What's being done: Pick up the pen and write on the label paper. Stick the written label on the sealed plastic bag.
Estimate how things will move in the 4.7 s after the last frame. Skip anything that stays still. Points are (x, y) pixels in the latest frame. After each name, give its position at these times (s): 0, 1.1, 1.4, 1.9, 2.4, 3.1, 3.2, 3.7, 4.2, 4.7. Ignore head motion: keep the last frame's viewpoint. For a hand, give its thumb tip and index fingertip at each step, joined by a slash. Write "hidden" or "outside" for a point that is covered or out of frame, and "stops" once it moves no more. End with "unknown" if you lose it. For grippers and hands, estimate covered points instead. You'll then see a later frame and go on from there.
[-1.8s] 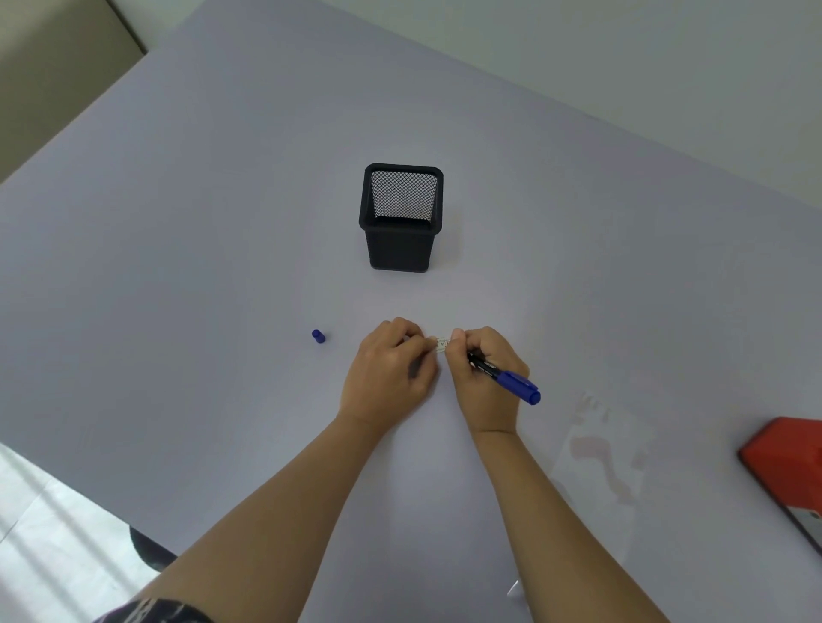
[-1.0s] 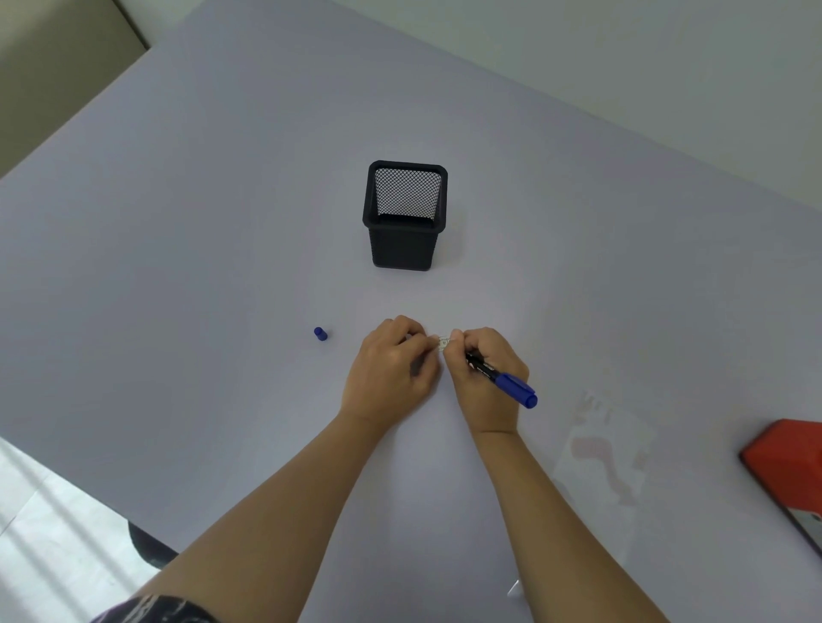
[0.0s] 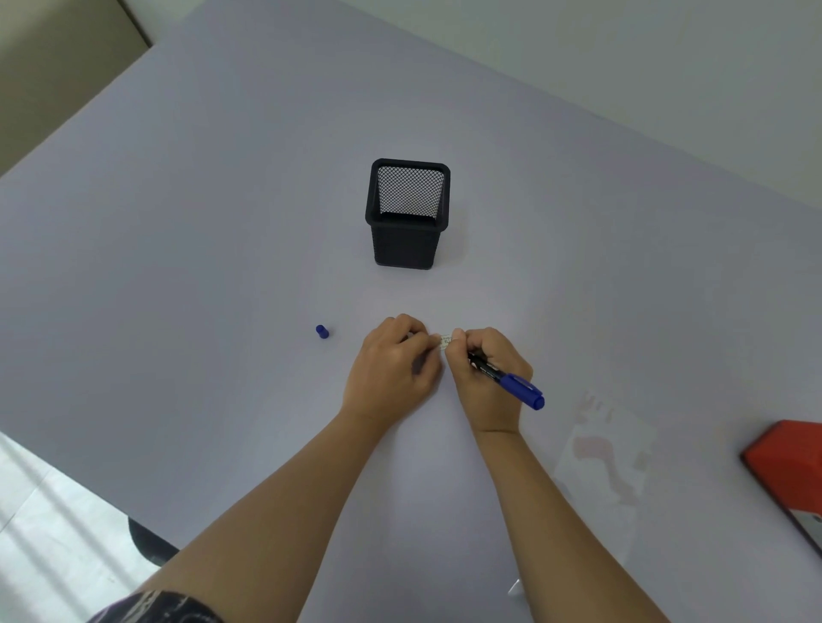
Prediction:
blue and black marker pen: (496, 374) (500, 374) (501, 372) (498, 374) (499, 371) (521, 363) (530, 361) (574, 375) (655, 417) (701, 451)
small blue pen cap: (322, 331) (322, 331) (322, 331) (322, 331) (322, 331) (322, 331) (322, 331) (322, 331) (384, 365) (518, 439)
left hand: (434, 348)/(432, 348) (432, 347)/(432, 347) (433, 347)/(433, 347) (434, 348)/(433, 347) (432, 347)/(432, 347) (434, 339)/(432, 332) (434, 339)/(430, 334) (403, 328)/(414, 315) (341, 342)/(356, 329) (485, 407)/(526, 423)
right hand: (461, 330)/(462, 353) (467, 328)/(467, 352) (466, 327)/(465, 352) (465, 329)/(467, 353) (467, 326)/(467, 352) (485, 315)/(483, 340) (490, 310)/(488, 341) (562, 323)/(534, 358) (624, 365)/(644, 435) (654, 393)/(679, 476)

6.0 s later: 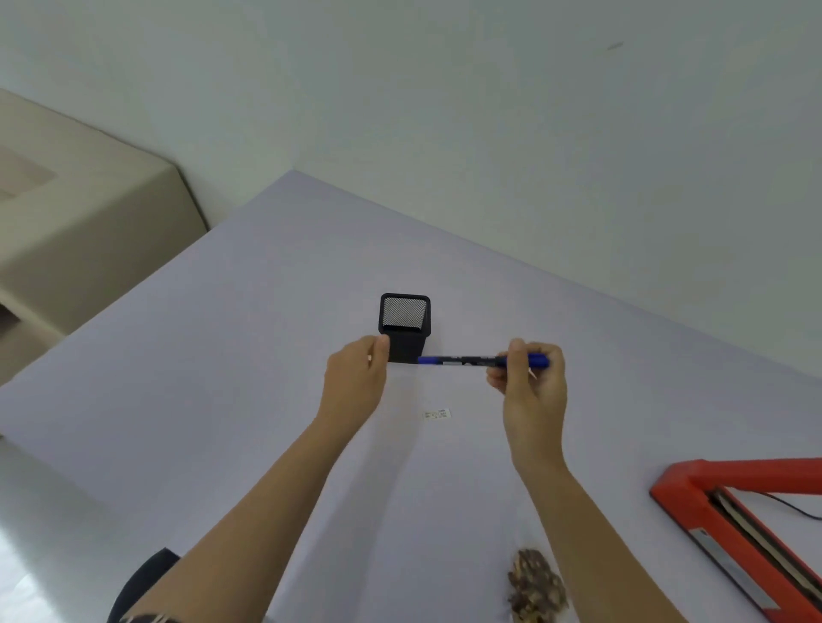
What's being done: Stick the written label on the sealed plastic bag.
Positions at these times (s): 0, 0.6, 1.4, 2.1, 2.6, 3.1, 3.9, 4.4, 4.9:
blue and black marker pen: (485, 361) (409, 326) stops
small white label sticker: (437, 414) (437, 414) (434, 414) (434, 418) (435, 418) (445, 425) (544, 490) (564, 491) (561, 504)
label backing paper strip: hidden hidden hidden hidden hidden (432, 419) (453, 419) stops
left hand: (379, 335)/(388, 361) (379, 325)/(383, 332) (420, 428)/(419, 416) (422, 417)/(424, 410) (423, 415)/(423, 408) (417, 427)/(424, 413) (530, 477)/(529, 471) (548, 477)/(547, 485) (550, 489)/(549, 491)
right hand: (516, 340)/(516, 353) (406, 310)/(417, 314) (445, 417)/(444, 404) (445, 422)/(445, 422) (445, 420)/(445, 420) (460, 426)/(460, 429) (556, 497)/(560, 499) (574, 520)/(582, 489) (573, 537)/(579, 504)

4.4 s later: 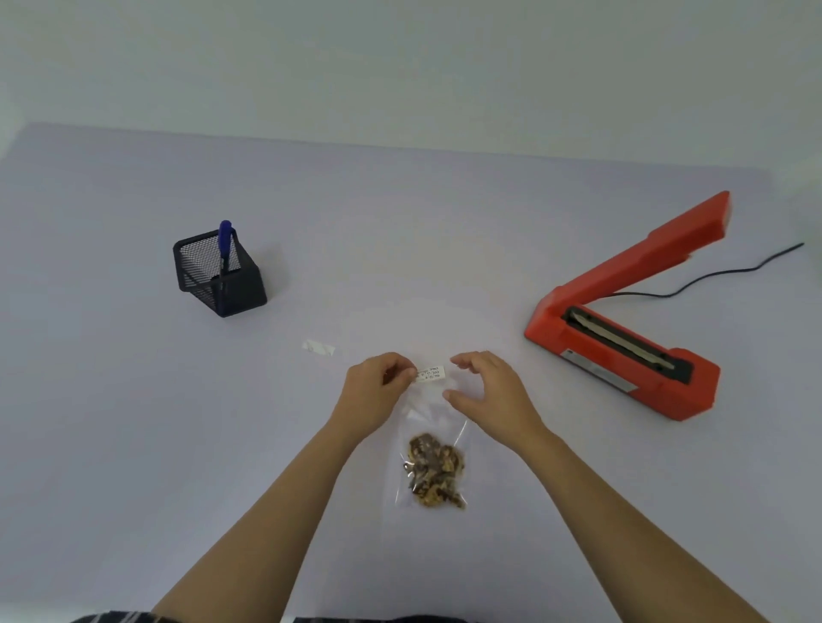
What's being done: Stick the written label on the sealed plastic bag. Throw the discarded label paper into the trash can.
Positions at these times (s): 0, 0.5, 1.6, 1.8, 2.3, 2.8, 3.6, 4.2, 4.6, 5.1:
small white label sticker: (429, 374) (439, 384) (440, 384) (441, 385) (436, 384) (438, 385) (424, 288) (420, 176) stops
clear plastic bag of dried food: (432, 447) (432, 447) (432, 447) (432, 447) (432, 447) (432, 447) (421, 347) (418, 222) (417, 215) (417, 212)
left hand: (410, 368)/(413, 374) (424, 375)/(426, 377) (435, 401)/(432, 388) (430, 398)/(427, 378) (418, 405)/(413, 381) (398, 389)/(396, 366) (396, 334)/(387, 326) (401, 200)/(391, 199) (398, 191)/(388, 188) (270, 215)/(222, 192)
right hand: (445, 396)/(449, 363) (454, 408)/(456, 377) (455, 386)/(457, 373) (456, 387)/(457, 373) (448, 378)/(457, 377) (487, 395)/(490, 374) (443, 345)/(450, 335) (438, 208)/(443, 206) (439, 197)/(447, 197) (401, 276)/(418, 265)

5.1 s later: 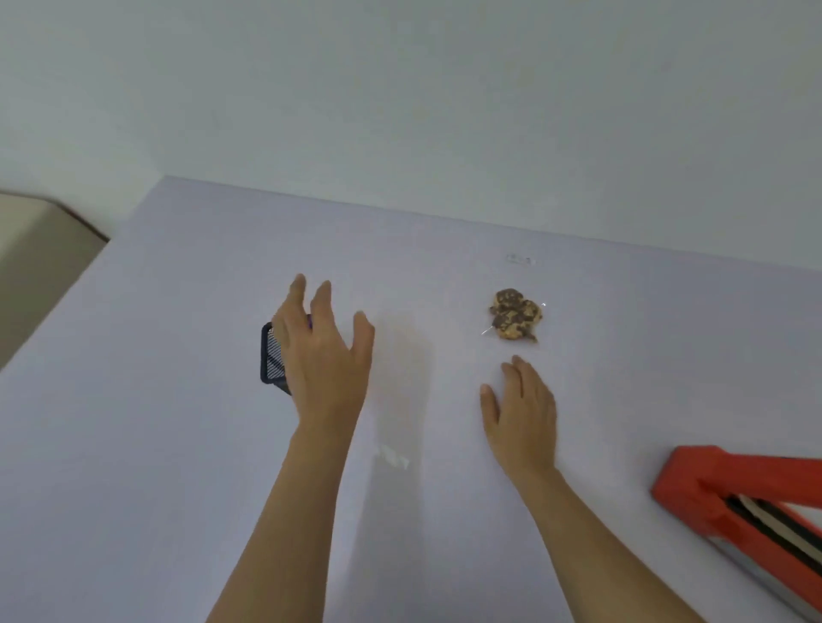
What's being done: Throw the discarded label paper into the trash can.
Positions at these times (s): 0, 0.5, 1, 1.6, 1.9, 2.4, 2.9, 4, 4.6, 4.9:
blue and black marker pen: (310, 321) (375, 283) (472, 209) stops
label backing paper strip: (392, 457) (392, 457) (392, 457) (392, 457) (392, 457) (390, 452) (311, 530) outside outside outside
black mesh pen holder: (279, 357) (386, 296) (467, 220) (460, 218) stops
left hand: (360, 317)/(315, 288) (407, 298)/(362, 264) (489, 223)/(454, 188) (460, 257)/(438, 231) (389, 440)/(372, 422) (387, 447)/(381, 441) (300, 525)/(303, 518) outside outside outside
right hand: (491, 387)/(510, 371) (481, 393)/(502, 365) (484, 395)/(507, 364) (485, 391)/(508, 359) (484, 394)/(507, 360) (483, 395)/(506, 362) (400, 448)/(421, 416) outside outside outside

